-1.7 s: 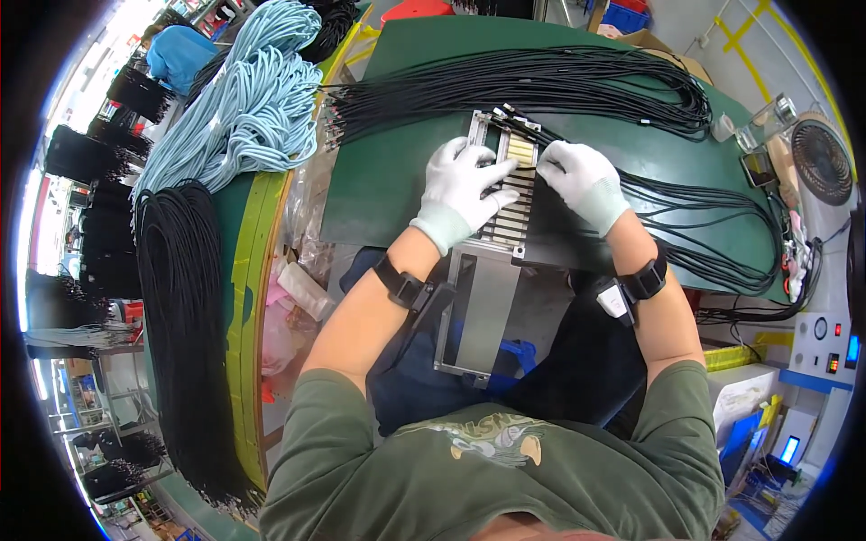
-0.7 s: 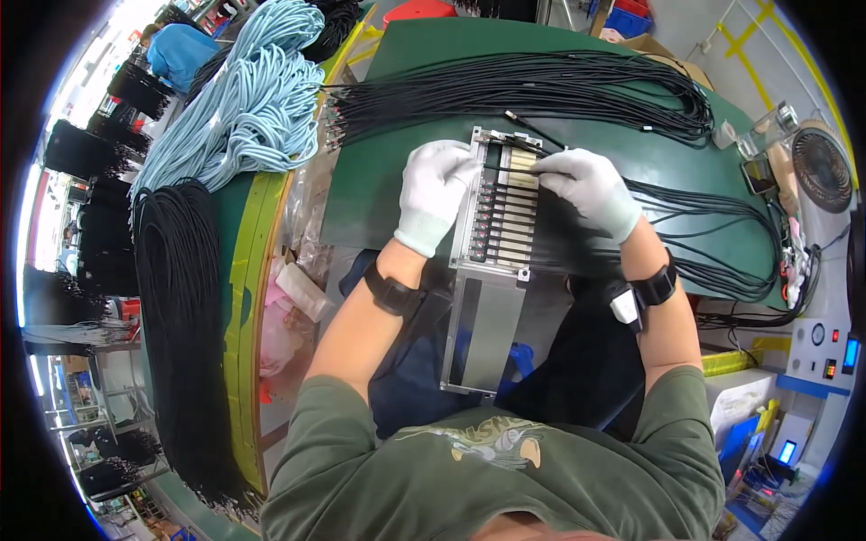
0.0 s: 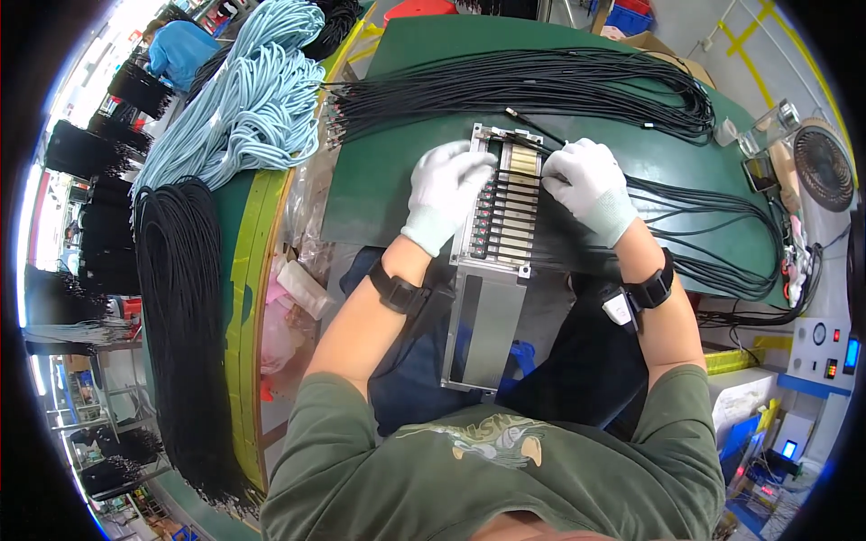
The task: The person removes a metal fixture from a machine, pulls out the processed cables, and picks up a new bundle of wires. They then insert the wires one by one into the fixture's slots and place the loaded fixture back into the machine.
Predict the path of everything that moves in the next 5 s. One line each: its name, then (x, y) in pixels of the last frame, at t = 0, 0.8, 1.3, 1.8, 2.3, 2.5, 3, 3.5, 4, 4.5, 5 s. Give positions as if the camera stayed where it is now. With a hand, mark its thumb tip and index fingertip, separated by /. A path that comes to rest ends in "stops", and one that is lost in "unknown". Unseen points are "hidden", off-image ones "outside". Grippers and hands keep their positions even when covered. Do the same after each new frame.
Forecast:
left hand: (487, 175)/(490, 159) (488, 158)/(481, 157) (472, 154)/(468, 149) (489, 168)/(487, 154) (498, 170)/(493, 156) (476, 147)/(471, 146) (500, 163)/(495, 163) (469, 149)/(464, 144) (480, 155)/(481, 143) (499, 164)/(496, 146) (489, 148)/(482, 145)
right hand: (550, 180)/(552, 176) (538, 170)/(542, 161) (548, 174)/(549, 169) (547, 169)/(550, 165) (556, 146)/(564, 142) (553, 156)/(558, 148) (522, 171)/(521, 156) (545, 163)/(546, 158) (547, 161)/(549, 158) (557, 145)/(562, 139) (520, 167)/(520, 157)

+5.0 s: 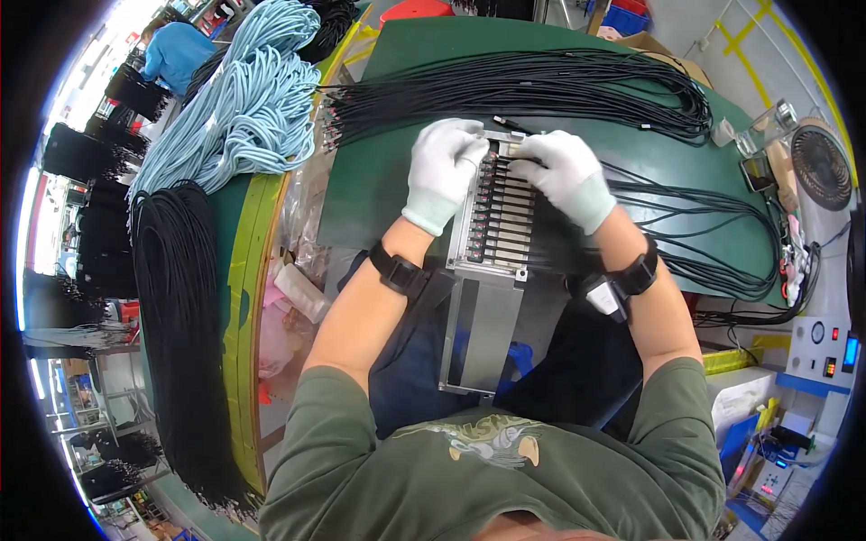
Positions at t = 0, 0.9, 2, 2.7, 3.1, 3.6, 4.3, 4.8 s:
hinged metal cable fixture: (498, 231) (498, 231) (498, 231) (498, 231) (498, 231) (498, 231) (495, 236) (514, 189)
left hand: (487, 151)/(480, 148) (495, 161)/(496, 145) (495, 157)/(495, 158) (468, 140)/(465, 141) (471, 143)/(467, 137) (472, 144)/(470, 139) (462, 172)/(471, 156) (458, 171)/(467, 153)
right hand: (519, 170)/(519, 160) (537, 156)/(543, 151) (514, 169)/(516, 151) (542, 152)/(542, 148) (551, 149)/(553, 144) (547, 154)/(539, 149) (511, 342)/(470, 332) (538, 196)/(537, 161)

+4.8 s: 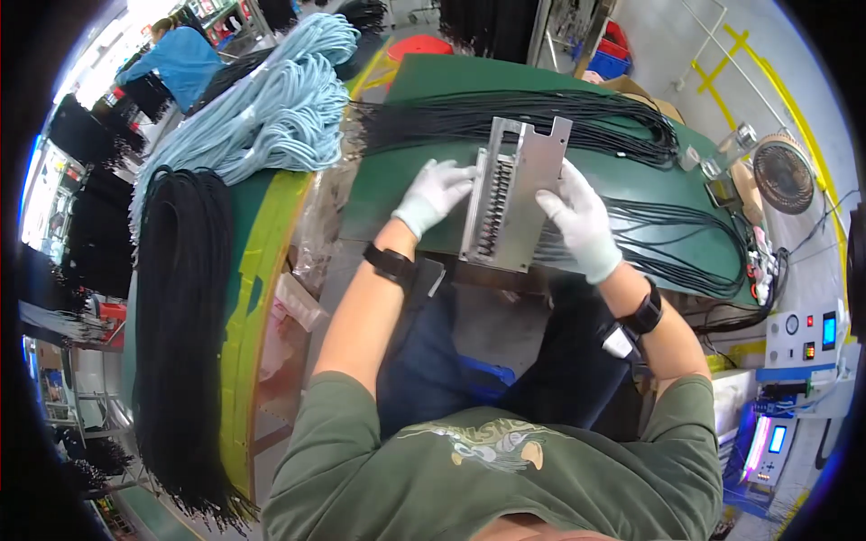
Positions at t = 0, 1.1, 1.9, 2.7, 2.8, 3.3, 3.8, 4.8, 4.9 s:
hinged metal cable fixture: (513, 197) (499, 210) (499, 207) (499, 207) (499, 207) (499, 207) (499, 207) (535, 205) (624, 208)
hinged metal cable fixture: hidden hidden (755, 443) (716, 472) (697, 462) (711, 451) (625, 298) (532, 264) (529, 265)
bundle of black cables: (649, 239) (649, 239) (649, 239) (649, 239) (649, 239) (649, 239) (649, 239) (694, 249) (729, 265)
bundle of black cables: hidden (726, 465) (726, 465) (726, 465) (695, 474) (656, 472) (645, 373) (569, 334) (573, 338)
right hand: (534, 199)/(533, 173) (516, 275)/(512, 251) (673, 405)/(690, 402) (715, 504)/(705, 505) (705, 483)/(694, 487) (722, 478)/(717, 480) (675, 266)/(674, 270) (545, 196)/(575, 170) (636, 213)/(677, 187)

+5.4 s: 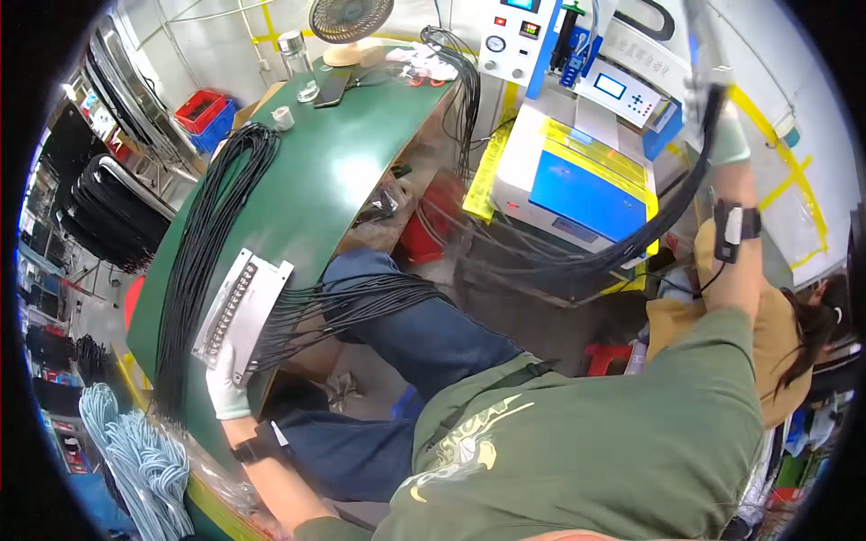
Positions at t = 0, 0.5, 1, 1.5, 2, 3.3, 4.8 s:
hinged metal cable fixture: (704, 54) (598, 170) (598, 167) (591, 159) (590, 141) stops
bundle of black cables: (616, 254) (604, 235) (586, 249) (586, 234) (580, 212) stops
bundle of black cables: (355, 306) (355, 306) (355, 306) (355, 306) (355, 306) (355, 306) (320, 335)
left hand: (226, 344)/(225, 325) (218, 358)/(214, 344) (222, 356)/(220, 343) (219, 358)/(218, 343) (219, 356)/(221, 344) (236, 354)/(203, 343) (258, 382)/(218, 346)
right hand: (705, 68)/(683, 62) (623, 171)/(628, 181) (626, 170)/(631, 167) (624, 182)/(635, 187) (635, 265)/(650, 234) (239, 252)/(253, 254) (312, 360)/(320, 373)

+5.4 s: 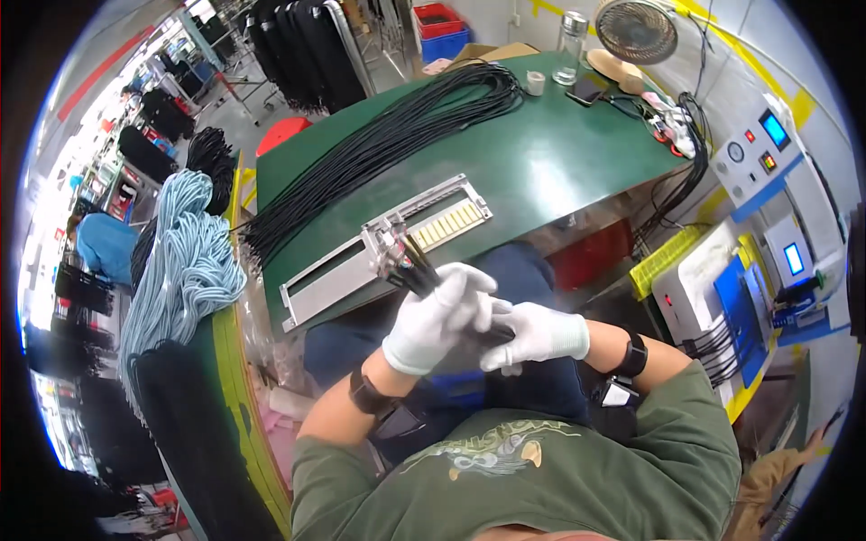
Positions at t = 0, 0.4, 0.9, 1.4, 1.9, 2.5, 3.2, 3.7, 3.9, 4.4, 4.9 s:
hinged metal cable fixture: (403, 241) (403, 241) (406, 252) (380, 258) (381, 261) (374, 263) (374, 261) (370, 264) (369, 265) (366, 269) (363, 273)
bundle of black cables: (460, 304) (412, 225) (372, 146) (372, 146) hidden hidden hidden hidden hidden hidden hidden
bundle of black cables: hidden hidden hidden hidden hidden hidden hidden hidden hidden (185, 445) (161, 444)
left hand: (455, 283)/(486, 275) (236, 240)/(263, 234) (306, 279)/(302, 274) (337, 365)/(321, 360) (194, 389)/(188, 391) (150, 367)/(146, 379) (157, 356)/(152, 366) (153, 363)/(149, 364) (154, 363)/(150, 364) (159, 352)/(157, 359) (110, 412)/(117, 411)
right hand: (484, 358)/(478, 346) (594, 172)/(584, 162) (432, 202)/(420, 162) (411, 257)/(387, 227) (411, 247)/(385, 222) (404, 249)/(388, 219) (410, 242)/(395, 216) (409, 240)/(394, 216) unknown

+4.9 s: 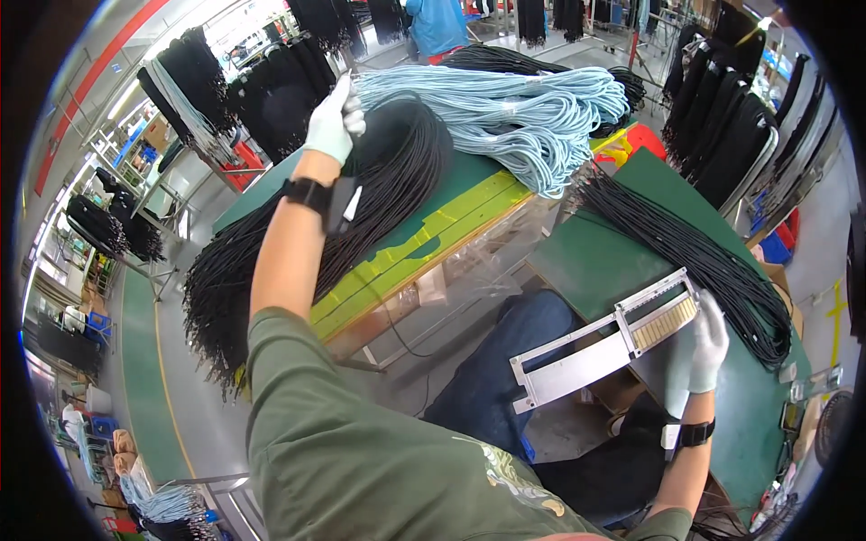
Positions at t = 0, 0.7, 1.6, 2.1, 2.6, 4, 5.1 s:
bundle of black cables: (345, 156) (376, 236) (453, 238) (617, 274) (712, 391) stops
left hand: (346, 84)/(352, 92) (364, 217)/(345, 189) (239, 188)/(247, 170) (447, 158)/(459, 149) (666, 320)/(687, 300) (632, 331)/(628, 324) (623, 327)/(615, 332)
right hand: (702, 315)/(700, 299) (425, 162)/(407, 166) (738, 249)/(721, 250) (783, 369)/(776, 368) (782, 451)/(796, 455) (655, 355)/(661, 347) (650, 354)/(656, 351)

